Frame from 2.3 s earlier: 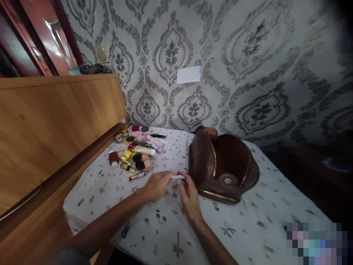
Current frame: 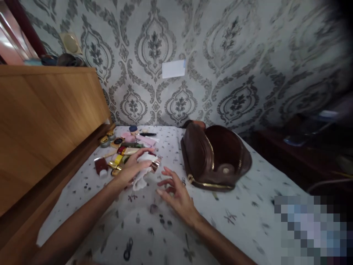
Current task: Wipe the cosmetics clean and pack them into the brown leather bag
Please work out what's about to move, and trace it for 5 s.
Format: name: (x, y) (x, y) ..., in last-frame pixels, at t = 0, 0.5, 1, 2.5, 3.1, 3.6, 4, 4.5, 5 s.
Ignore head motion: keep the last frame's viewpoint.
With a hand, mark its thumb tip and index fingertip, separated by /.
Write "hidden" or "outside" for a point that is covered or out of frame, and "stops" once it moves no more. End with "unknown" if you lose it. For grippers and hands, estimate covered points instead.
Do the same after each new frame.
white wipe: (142, 171) (145, 209) (161, 196) (137, 219) (143, 197) (150, 201) (141, 202) (145, 200) (140, 199)
red jar with rose-gold lid: (154, 164) (162, 202) (167, 206) (157, 208) (155, 214) (156, 218) (150, 219) (151, 225) (149, 226)
left hand: (151, 161)/(152, 150) (147, 186)/(150, 183) (159, 197)/(164, 184) (132, 220)/(141, 208) (147, 191)/(146, 200) (151, 202)/(150, 208) (144, 192)/(142, 202) (149, 198)/(143, 209) (146, 195)/(144, 204)
right hand: (160, 189)/(163, 169) (158, 208)/(160, 189) (160, 206)/(160, 194) (156, 217)/(155, 192) (154, 220)/(151, 196) (152, 228)/(152, 200) (152, 231)/(151, 201) (152, 235)/(149, 203) (154, 231)/(147, 208)

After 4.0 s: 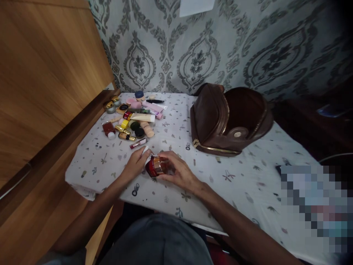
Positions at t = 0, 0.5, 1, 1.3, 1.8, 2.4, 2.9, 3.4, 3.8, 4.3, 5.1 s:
white wipe: (148, 157) (151, 154) (147, 154) (147, 156) (149, 155) (147, 152) (148, 155) (156, 153) (172, 160) (175, 160) (178, 162)
red jar with rose-gold lid: (156, 166) (157, 170) (155, 170) (156, 169) (153, 174) (157, 166) (157, 162) (167, 158) (177, 159) (182, 154) (185, 151)
left hand: (151, 149)/(148, 157) (155, 153)/(149, 161) (152, 152)/(151, 159) (151, 154)/(147, 163) (153, 154)/(150, 162) (151, 151)/(153, 154) (152, 146)/(154, 149) (157, 150)/(162, 149) (172, 166)/(178, 155) (172, 166)/(180, 150) (171, 168)/(183, 152)
right hand: (157, 177)/(157, 156) (157, 180)/(155, 158) (159, 177)/(153, 160) (156, 179)/(155, 156) (158, 184)/(152, 163) (154, 178)/(154, 159) (163, 173)/(158, 158) (166, 160)/(164, 151) (181, 145)/(172, 148) (189, 143)/(179, 144) (191, 143)/(178, 143)

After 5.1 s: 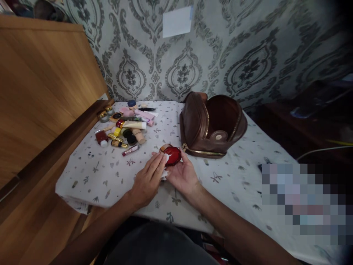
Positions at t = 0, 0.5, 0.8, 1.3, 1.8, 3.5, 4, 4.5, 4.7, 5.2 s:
white wipe: (164, 166) (160, 173) (152, 175) hidden hidden hidden hidden (146, 165) (154, 168) (156, 167)
red jar with rose-gold lid: (172, 155) (168, 152) (164, 155) (166, 168) (159, 166) (162, 161) (160, 163) (156, 160) (162, 153) (157, 156)
left hand: (159, 172)/(167, 156) (162, 169)/(163, 158) (158, 165)/(160, 164) (165, 164)/(173, 160) unknown
right hand: (177, 147)/(165, 148) (178, 145)/(164, 145) (167, 154)/(165, 143) (153, 173)/(157, 159) (150, 177)/(155, 155) (152, 175)/(160, 149) (150, 175)/(157, 150) (158, 169)/(158, 151) (162, 158)/(164, 147) (156, 167)/(159, 147)

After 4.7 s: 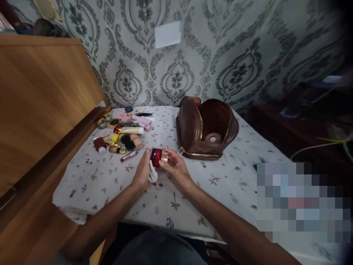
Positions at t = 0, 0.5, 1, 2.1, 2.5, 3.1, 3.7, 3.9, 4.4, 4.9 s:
white wipe: (152, 172) (153, 171) (155, 170) (162, 162) (162, 164) (166, 177) (127, 149) (105, 137) (108, 120) hidden
red jar with rose-gold lid: (159, 158) (155, 161) (167, 155) hidden hidden hidden hidden hidden hidden hidden
right hand: (159, 162)/(161, 151) (153, 172)/(156, 152) (163, 164)/(167, 143) unknown

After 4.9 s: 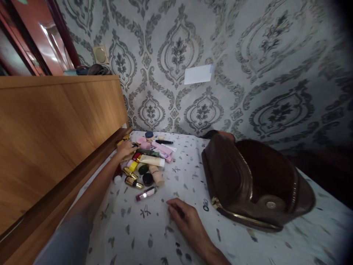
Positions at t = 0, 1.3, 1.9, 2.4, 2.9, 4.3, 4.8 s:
white wipe: hidden (158, 190) (168, 225) (179, 219) (158, 220) (166, 223) (180, 230)
frosted jar with gold lid: hidden (164, 194) (172, 206) (173, 213) (164, 212) (175, 207) (172, 204)
left hand: (136, 147)/(133, 146) (167, 197)/(166, 180) (163, 235)/(172, 219) (181, 223)/(179, 221) (168, 197)/(159, 211) (172, 223)/(166, 225) (187, 232)/(169, 228)
right hand: (169, 206)/(165, 208) (163, 222)/(169, 189) (168, 231)/(176, 205) (168, 233)/(170, 211) (166, 236)/(169, 207) (173, 223)/(177, 198) (177, 226)/(173, 204)

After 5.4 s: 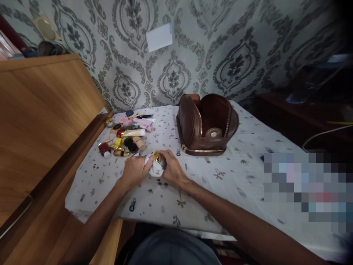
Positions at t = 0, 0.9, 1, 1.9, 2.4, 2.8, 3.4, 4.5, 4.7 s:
white wipe: (155, 168) (155, 163) (160, 168) (158, 169) (136, 150) (156, 156) (146, 156) (156, 175) (151, 172)
frosted jar with gold lid: (160, 160) (157, 156) (160, 157) (164, 158) (151, 167) (152, 164) (154, 160) (156, 155) (154, 154)
left hand: (152, 157)/(147, 167) (147, 152)/(150, 153) (149, 155)/(152, 156) (155, 161)/(156, 151) (136, 146)/(136, 140) (145, 154)/(152, 151) (143, 154)/(145, 147) (157, 167)/(159, 161) (155, 165)/(158, 167)
right hand: (155, 168)/(154, 154) (155, 164)/(152, 153) (156, 162)/(154, 153) (154, 168)/(155, 155) (154, 176)/(150, 157) (154, 167)/(157, 152) (153, 168)/(154, 153) (156, 161)/(160, 146) (155, 163)/(161, 147)

